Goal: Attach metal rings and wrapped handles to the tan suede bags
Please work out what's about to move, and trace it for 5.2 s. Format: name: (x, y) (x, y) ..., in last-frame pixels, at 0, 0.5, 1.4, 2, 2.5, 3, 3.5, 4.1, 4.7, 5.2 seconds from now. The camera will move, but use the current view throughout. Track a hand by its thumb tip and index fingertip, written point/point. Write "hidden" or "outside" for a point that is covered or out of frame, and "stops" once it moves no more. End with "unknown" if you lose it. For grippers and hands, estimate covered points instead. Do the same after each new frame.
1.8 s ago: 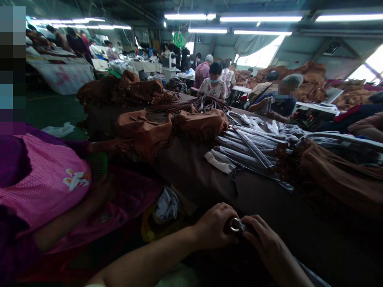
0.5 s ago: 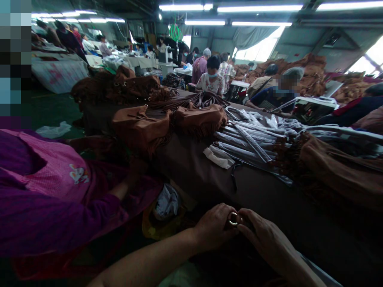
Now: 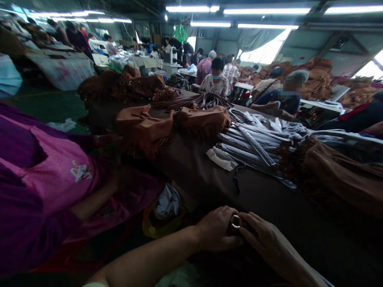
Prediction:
tan suede fringed bag: (235, 260) (236, 261) (236, 266) (237, 271) (238, 276) (240, 279) (240, 274) (244, 275) (244, 278) (243, 274)
gold metal ring: (236, 222) (237, 223) (238, 225) (239, 237) (241, 238) (243, 240) (239, 230) (240, 235) (240, 233) (245, 241)
left hand: (243, 243)/(242, 219) (238, 232)/(243, 222) (240, 235)/(245, 224) (238, 250)/(241, 218) (243, 256)/(248, 233) (240, 251)/(247, 228) (238, 239)/(242, 230) (242, 239)/(243, 237) (240, 236)/(242, 236) (244, 255)/(254, 234)
right hand: (242, 229)/(236, 220) (242, 228)/(239, 227) (242, 232)/(243, 233) (239, 244)/(239, 237) (243, 245)/(241, 240) (246, 249)/(241, 241) (244, 240)/(247, 242) (246, 242)/(251, 248) (243, 242)/(252, 247) (248, 244)/(253, 248)

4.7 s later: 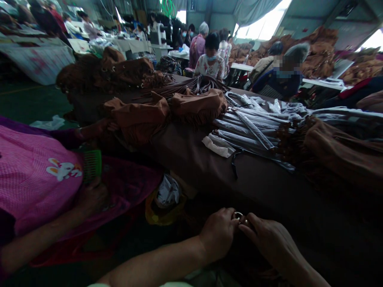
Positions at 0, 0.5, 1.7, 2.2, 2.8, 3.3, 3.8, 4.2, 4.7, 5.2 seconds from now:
tan suede fringed bag: (242, 259) (241, 256) (246, 254) (246, 257) (247, 257) (249, 258) (249, 261) (249, 262) (250, 259) (253, 264)
gold metal ring: (238, 218) (243, 225) (233, 216) (231, 216) (233, 213) (236, 215) (237, 224) (240, 222) (242, 220) hidden
left hand: (238, 221)/(240, 220) (242, 239)/(252, 218) (237, 219)/(238, 215) (234, 220)/(235, 219) (235, 221)/(237, 213) (236, 226)/(240, 219) (247, 239)/(241, 223) (245, 248)/(247, 233) (244, 225)/(236, 223) (246, 235)/(239, 228)
right hand: (241, 226)/(250, 230) (246, 228)/(251, 231) (245, 226)/(239, 224) (245, 235)/(237, 229) (243, 221)/(248, 240) (245, 225)/(251, 246) (246, 223)/(253, 245) (248, 228)/(256, 248) (250, 222)/(257, 243) (251, 224)/(256, 244)

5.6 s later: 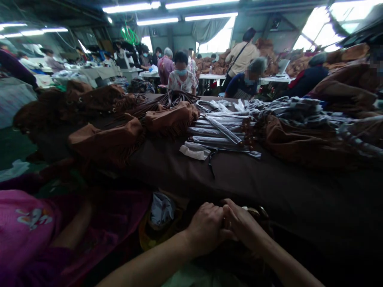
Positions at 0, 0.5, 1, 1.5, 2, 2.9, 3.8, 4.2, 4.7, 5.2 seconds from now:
tan suede fringed bag: (236, 251) (232, 255) (248, 257) (256, 250) (259, 247) (260, 254) (243, 250) (241, 250) (241, 251) (239, 254)
white wrapped handle: (244, 210) (219, 211) (250, 208) (238, 188) (205, 236) (209, 193) (199, 184) (198, 184) (198, 186) (195, 184)
gold metal ring: (263, 212) (266, 212) (269, 212) (272, 212) (267, 209) hidden (255, 223) (256, 221) (254, 222) (250, 228)
left hand: (240, 241)/(227, 224) (190, 211)/(192, 204) (215, 203)/(212, 182) (283, 203)/(266, 199) (306, 217)/(290, 216) (293, 240)/(285, 233) (270, 220)/(258, 220) (268, 219)/(257, 219) (272, 221)/(259, 221) (260, 227)/(251, 225)
right hand: (220, 205)/(217, 206) (251, 232)/(248, 228) (308, 211)/(313, 217) (326, 211)/(305, 203) (299, 222)/(286, 210) (286, 243)/(278, 227) (273, 235)/(266, 225) (271, 234)/(266, 225) (270, 233)/(264, 225) (267, 241)/(260, 231)

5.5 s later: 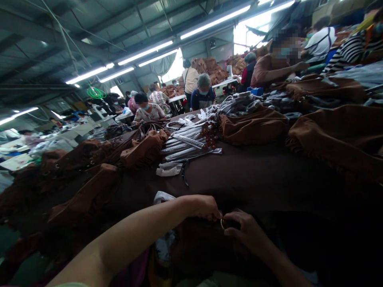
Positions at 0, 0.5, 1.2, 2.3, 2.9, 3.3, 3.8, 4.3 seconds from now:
tan suede fringed bag: (206, 247) (207, 252) (206, 254) (204, 251) (204, 255) (202, 251) (203, 256) (205, 253)
white wrapped handle: (162, 199) (162, 201) (166, 200) (168, 196) (170, 199) (169, 193) (168, 201) (169, 195)
gold metal ring: (224, 224) (225, 229) (224, 239) (225, 229) (226, 235) (227, 237) (229, 232) hidden
left hand: (225, 221)/(215, 220) (226, 228)/(215, 226) (225, 241)/(212, 236) (225, 232)/(214, 233) (229, 239)/(220, 244) (227, 241)/(218, 239) (230, 241)/(222, 245) (233, 239)/(219, 230)
right hand: (225, 230)/(223, 223) (229, 233)/(229, 229) (228, 246)/(224, 238) (226, 237)/(224, 231) (228, 242)/(223, 226) (220, 235)/(227, 243) (230, 234)/(232, 239) (229, 226)/(234, 235)

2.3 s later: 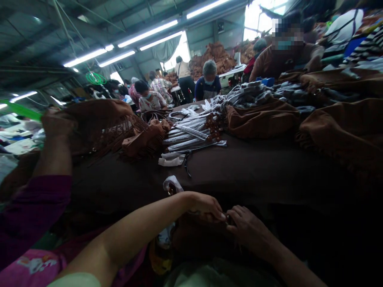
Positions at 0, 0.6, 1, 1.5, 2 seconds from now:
left hand: (230, 223)/(217, 222) (233, 230)/(222, 233) (230, 231)/(221, 229) (233, 231)/(224, 235) (236, 229)/(223, 220)
right hand: (228, 227)/(226, 221) (230, 232)/(225, 217) (222, 225)/(229, 232) (232, 224)/(234, 228) (232, 217)/(236, 225)

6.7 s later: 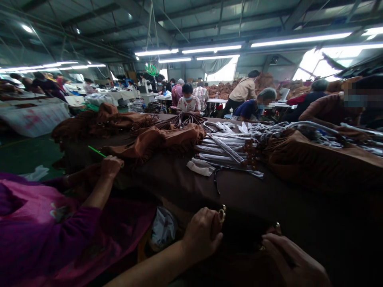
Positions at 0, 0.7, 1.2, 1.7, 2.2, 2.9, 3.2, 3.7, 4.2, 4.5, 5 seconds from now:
tan suede fringed bag: (242, 259) (239, 260) (233, 262) (232, 268) (232, 272) (232, 274) (234, 270) (240, 238) (239, 236) (238, 235) (237, 233)
gold metal ring: (223, 213) (220, 222) (227, 234) (227, 239) (228, 238) (227, 239) (229, 237) (226, 237) (225, 233) (224, 230) (223, 226)
white wrapped handle: hidden hidden hidden hidden hidden hidden (226, 149) (226, 149) (225, 142) (225, 141) (255, 181)
left hand: (220, 235)/(219, 220) (229, 238)/(224, 217) (233, 243)/(230, 232) (235, 248)/(228, 234) (234, 249)/(228, 234) (232, 252)/(228, 234) (233, 257)/(230, 231) (228, 250)/(228, 235) (193, 209)/(195, 201) (112, 156)/(130, 162) (213, 212)/(215, 208)
right hand: (260, 242)/(258, 235) (232, 227)/(233, 226) (223, 239)/(224, 227) (224, 243)/(225, 230) (225, 243)/(227, 231) (226, 242)/(228, 228) (228, 240)/(227, 231) (227, 177)/(226, 176) (213, 139)/(216, 138) (211, 138)/(213, 136) (225, 151)/(221, 153)

